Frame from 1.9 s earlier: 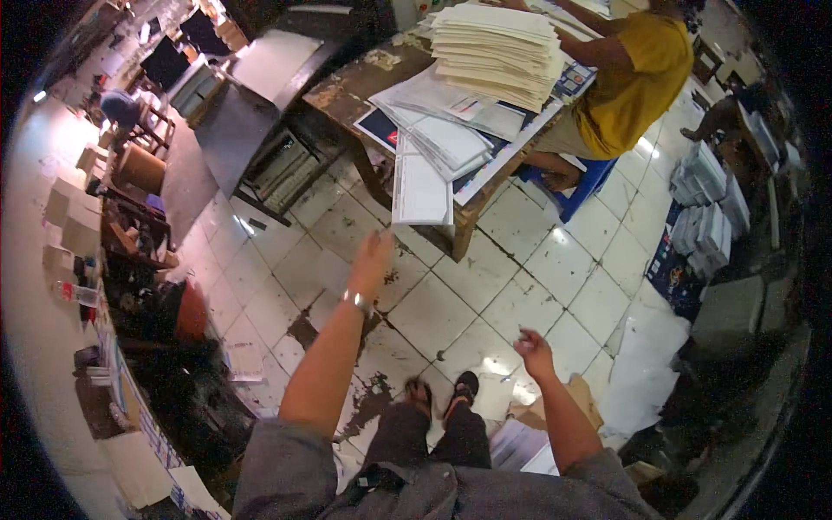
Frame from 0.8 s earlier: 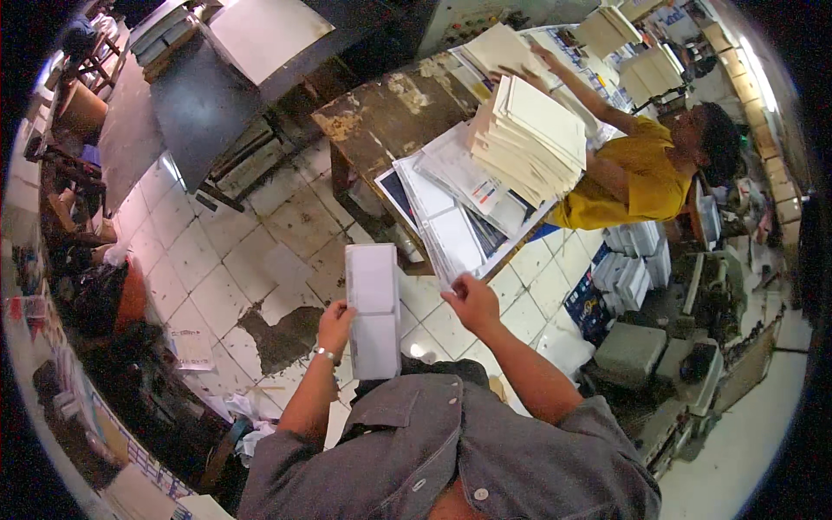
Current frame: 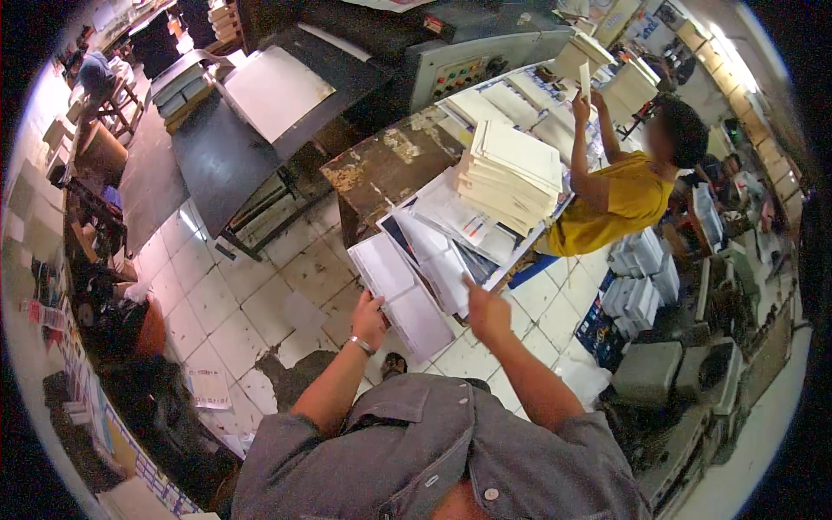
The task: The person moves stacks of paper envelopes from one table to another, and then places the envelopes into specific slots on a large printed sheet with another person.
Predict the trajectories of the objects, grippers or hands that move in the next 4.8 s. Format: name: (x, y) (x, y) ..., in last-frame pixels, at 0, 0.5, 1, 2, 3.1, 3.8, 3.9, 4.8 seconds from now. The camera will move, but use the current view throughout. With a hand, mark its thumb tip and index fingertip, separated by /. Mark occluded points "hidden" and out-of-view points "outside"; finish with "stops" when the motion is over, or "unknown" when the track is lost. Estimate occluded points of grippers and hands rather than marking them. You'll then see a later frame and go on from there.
stack of long white envelopes: (400, 298) (388, 299) (383, 315) (374, 303) (423, 231) (462, 251) (465, 258) (459, 276)
long white envelope bundle: (433, 259) (437, 259) (411, 269) hidden hidden hidden hidden hidden
long white envelope bundle: (464, 225) (464, 225) (464, 225) (449, 265) hidden hidden hidden hidden
left hand: (380, 294)/(383, 283) (381, 300)/(372, 292) (371, 304)/(374, 298) (373, 308)/(370, 294) (424, 256)/(417, 242) (409, 248)/(402, 225) (410, 259)/(409, 234) (407, 270)/(406, 254)
right hand: (471, 298)/(465, 279) (440, 315)/(440, 282) (425, 334)/(410, 313) (467, 332)/(458, 313) (469, 297)/(469, 274) (511, 287)/(522, 275) (514, 286)/(525, 277) (491, 305)/(497, 299)

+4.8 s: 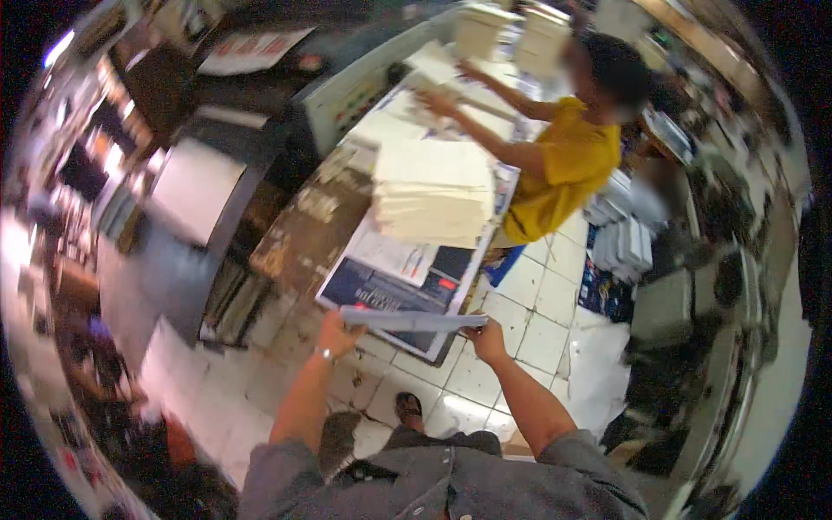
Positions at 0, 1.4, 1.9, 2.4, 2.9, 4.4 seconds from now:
stack of long white envelopes: (413, 320) hidden hidden outside outside hidden
left hand: (364, 330)/(358, 315) (532, 467)/(533, 463) outside outside outside outside
right hand: (461, 331)/(466, 322) (532, 499)/(551, 495) outside outside outside unknown

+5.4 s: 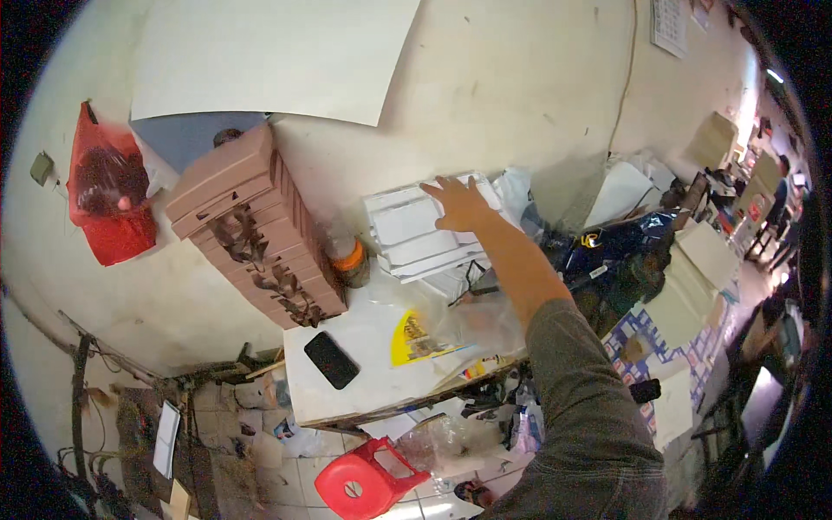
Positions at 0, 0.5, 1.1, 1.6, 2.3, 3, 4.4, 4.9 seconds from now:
stack of long white envelopes: (426, 217) (449, 228) stops
left hand: outside outside (417, 505)/(407, 486) (475, 461)/(469, 442) outside outside outside outside
right hand: (441, 226)/(425, 186) (442, 237)/(430, 198) (420, 315)/(433, 281) (510, 487)/(510, 470) (522, 478)/(510, 468) outside outside outside

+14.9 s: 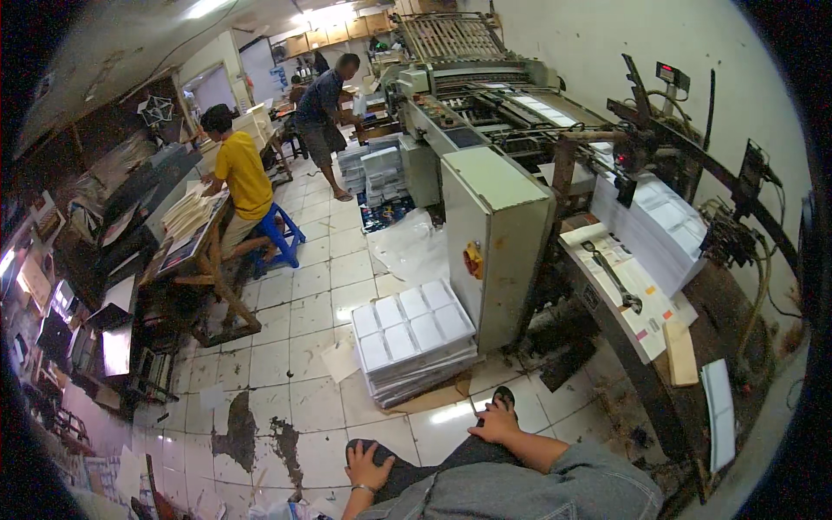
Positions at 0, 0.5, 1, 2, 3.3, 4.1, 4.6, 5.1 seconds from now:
left hand: (395, 461)/(376, 446) (396, 461)/(377, 446) (396, 460)/(377, 446) (394, 461)/(375, 446) (391, 497)/(392, 477) (394, 502)/(398, 482) stops

